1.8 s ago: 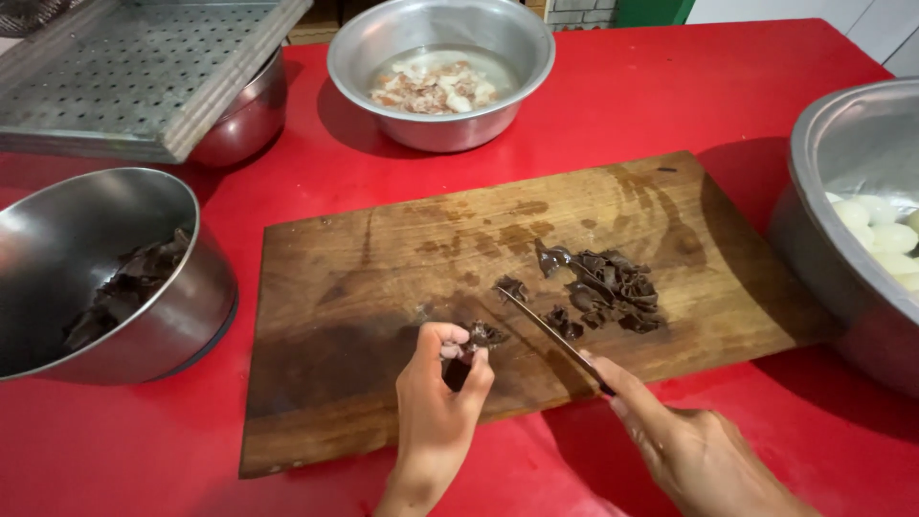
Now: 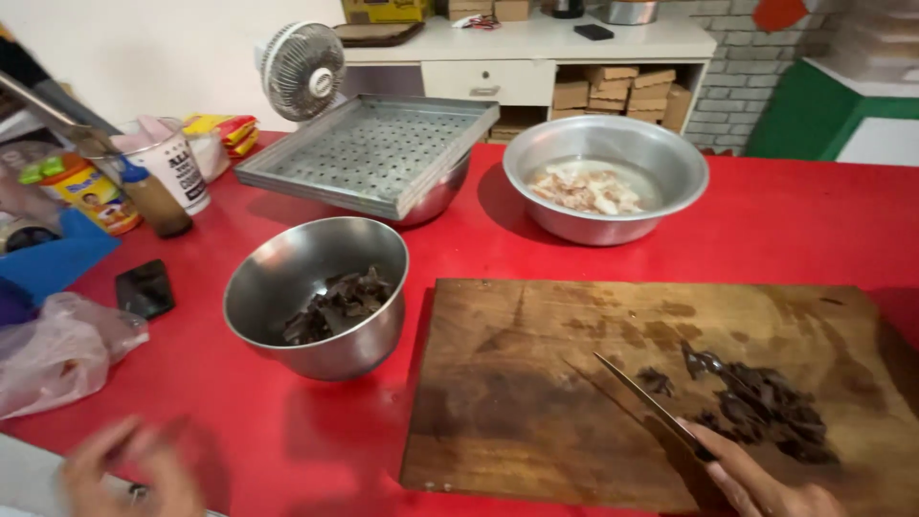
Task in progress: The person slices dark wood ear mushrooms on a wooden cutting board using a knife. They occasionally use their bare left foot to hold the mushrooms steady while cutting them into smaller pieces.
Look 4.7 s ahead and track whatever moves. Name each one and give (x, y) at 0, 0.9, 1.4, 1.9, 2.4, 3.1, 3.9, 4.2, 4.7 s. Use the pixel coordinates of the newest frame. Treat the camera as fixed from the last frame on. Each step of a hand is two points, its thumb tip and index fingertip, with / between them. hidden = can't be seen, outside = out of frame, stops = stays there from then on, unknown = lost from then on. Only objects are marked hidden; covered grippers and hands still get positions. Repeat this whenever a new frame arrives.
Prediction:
black-handled kitchen knife: (658, 408) (649, 418) (642, 417) (639, 417) (655, 399) (639, 375) (656, 377) (676, 371) (676, 371)
large wood ear mushroom: hidden (343, 290) (324, 287) (313, 275) (573, 357) (572, 429) (586, 418) (611, 436) (622, 412)
left hand: (159, 397)/(161, 388) (325, 270)/(325, 266) (309, 250)/(291, 254) (306, 252)/(286, 237) (567, 352)/(601, 328) (560, 449)/(538, 397) (571, 385)/(539, 416) (591, 391)/(601, 402) (612, 425)/(607, 370)
right hand: (721, 472)/(690, 417) (713, 485)/(686, 426) (708, 486)/(684, 425) (708, 486)/(688, 424) (711, 475)/(693, 420) (677, 442)/(667, 394) (646, 438)/(647, 377) (637, 418)/(622, 417) (660, 390)/(634, 401)

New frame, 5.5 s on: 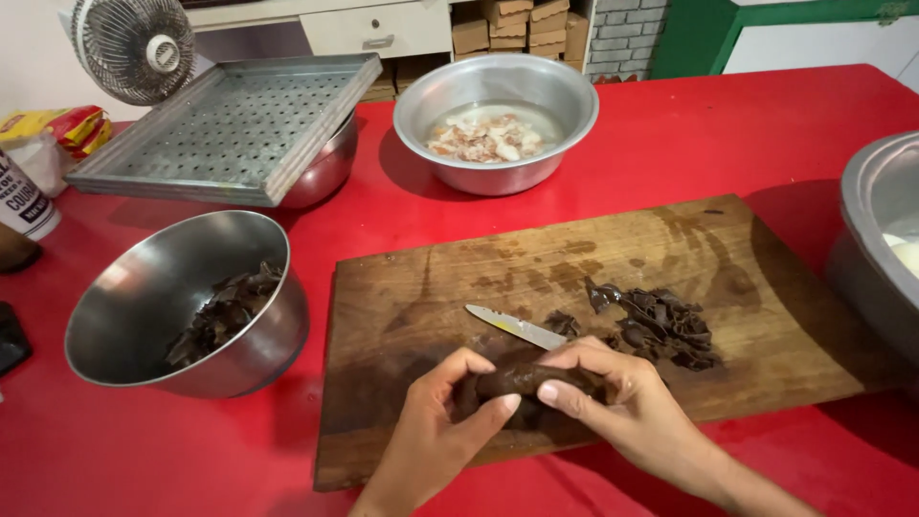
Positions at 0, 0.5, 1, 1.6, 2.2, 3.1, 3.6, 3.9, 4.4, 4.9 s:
black-handled kitchen knife: (538, 336) (538, 336) (538, 336) (538, 336) (548, 334) (524, 351) (500, 355) (490, 346) (539, 379) (563, 386)
large wood ear mushroom: (528, 383) (518, 386) (518, 380) (502, 377) (481, 372) (490, 360) (485, 361) (483, 358) (493, 366) (498, 372)
left hand: (514, 397)/(498, 394) (493, 411)/(482, 379) (474, 390)/(460, 381) (490, 395)/(491, 358) (466, 371)/(456, 366) (484, 377)/(448, 347) (509, 405)/(487, 380) (506, 403)/(494, 383) (507, 400)/(493, 383) (497, 415)/(494, 390)
right hand: (544, 393)/(538, 381) (545, 375)/(547, 393) (559, 371)/(566, 390) (546, 376)/(534, 376) (603, 387)/(584, 331) (593, 430)/(563, 371) (605, 424)/(543, 373) (588, 422)/(532, 363) (629, 488)/(600, 412) (670, 471)/(608, 397)

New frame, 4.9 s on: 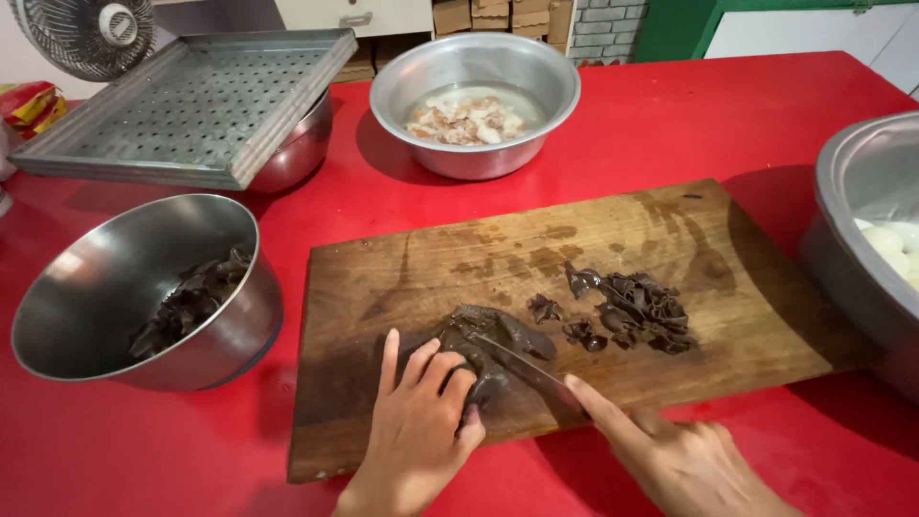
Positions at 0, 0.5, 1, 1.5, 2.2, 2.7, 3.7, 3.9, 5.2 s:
black-handled kitchen knife: (537, 376) (527, 351) (516, 345) (473, 372) (382, 368) stops
large wood ear mushroom: (474, 362) (419, 341) (350, 317) (406, 331) (447, 345) (482, 360) (493, 396) (490, 356) (477, 366)
cut half of wood ear mushroom: (510, 332) (510, 332) (510, 332) (510, 332) (482, 281) (462, 352) (477, 380) (488, 352) hidden
left hand: (472, 405)/(470, 381) (393, 349)/(407, 333) (329, 321)/(326, 297) (372, 301)/(392, 301) (396, 318)/(410, 324) (454, 323)/(468, 331) (446, 317)/(475, 320) (439, 337)/(433, 324) (490, 370)/(482, 347)
right hand: (643, 456)/(583, 385) (637, 409)/(577, 352) (596, 405)/(560, 354) (509, 372)/(482, 343) (514, 283)/(509, 288) (496, 330)/(490, 326) (501, 352)/(497, 359) (502, 338)/(501, 328) (502, 350)/(530, 339)

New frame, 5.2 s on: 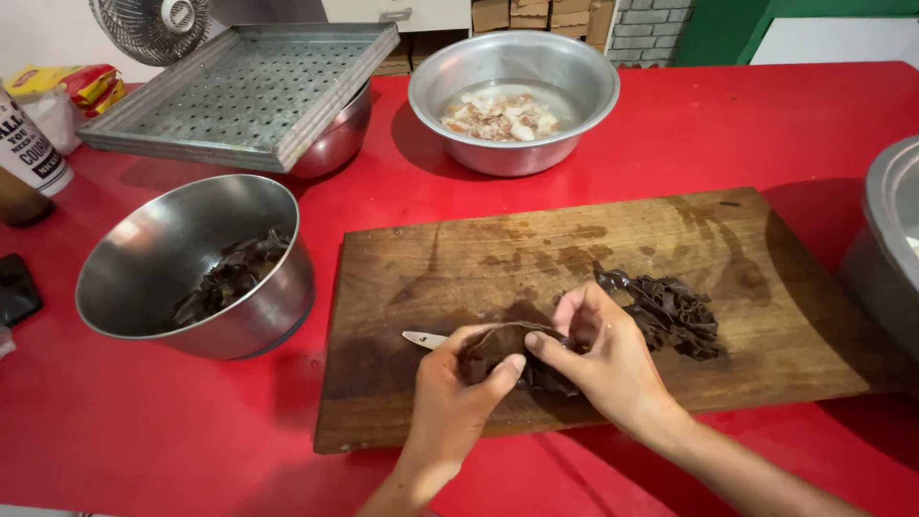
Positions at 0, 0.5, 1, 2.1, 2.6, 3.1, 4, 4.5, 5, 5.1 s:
large wood ear mushroom: (505, 353) (491, 346) (497, 346) (499, 356) (526, 350) (510, 356) (520, 363) (508, 368) (523, 359) (527, 358)
left hand: (519, 358)/(512, 335) (495, 350)/(484, 347) (494, 339)/(467, 357) (508, 340)/(486, 370) (523, 348)/(522, 339) (512, 339)/(530, 347) (506, 349)/(517, 351) (504, 360)/(506, 357) (521, 368)/(528, 352) (520, 370)/(529, 355)
right hand: (531, 339)/(560, 330) (515, 411)/(524, 350) (559, 352)/(566, 332) (532, 376)/(553, 360) (543, 342)/(556, 324) (530, 370)/(539, 351) (548, 357)/(559, 349) (531, 382)/(536, 369) (542, 361)/(541, 363) (542, 357)/(545, 358)

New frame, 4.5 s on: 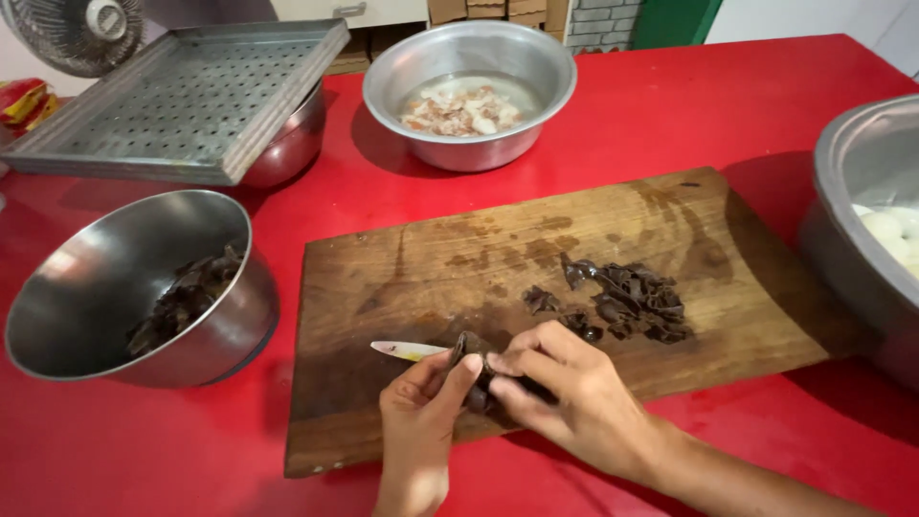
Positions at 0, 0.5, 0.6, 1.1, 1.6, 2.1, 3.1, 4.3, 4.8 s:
black-handled kitchen knife: (422, 353) (422, 353) (422, 353) (422, 353) (422, 353) (472, 359) (455, 344) (648, 291) (632, 323)
large wood ear mushroom: (477, 371) (492, 359) (496, 358) (471, 363) (451, 377) (442, 384) (478, 396) (481, 362) (465, 347)
left hand: (474, 362)/(476, 359) (490, 369)/(498, 352) (489, 372)/(500, 355) (469, 379)/(492, 355) (448, 383)/(470, 373) (444, 375)/(439, 381) (467, 404)/(461, 359) (487, 351)/(485, 355) (469, 343)/(460, 334)
right hand: (500, 384)/(504, 371) (511, 361)/(510, 362) (511, 356)/(514, 357) (492, 397)/(493, 370) (506, 404)/(489, 373) (537, 395)/(523, 351) (486, 392)/(488, 393) (691, 376)/(728, 371) (691, 385)/(715, 391)

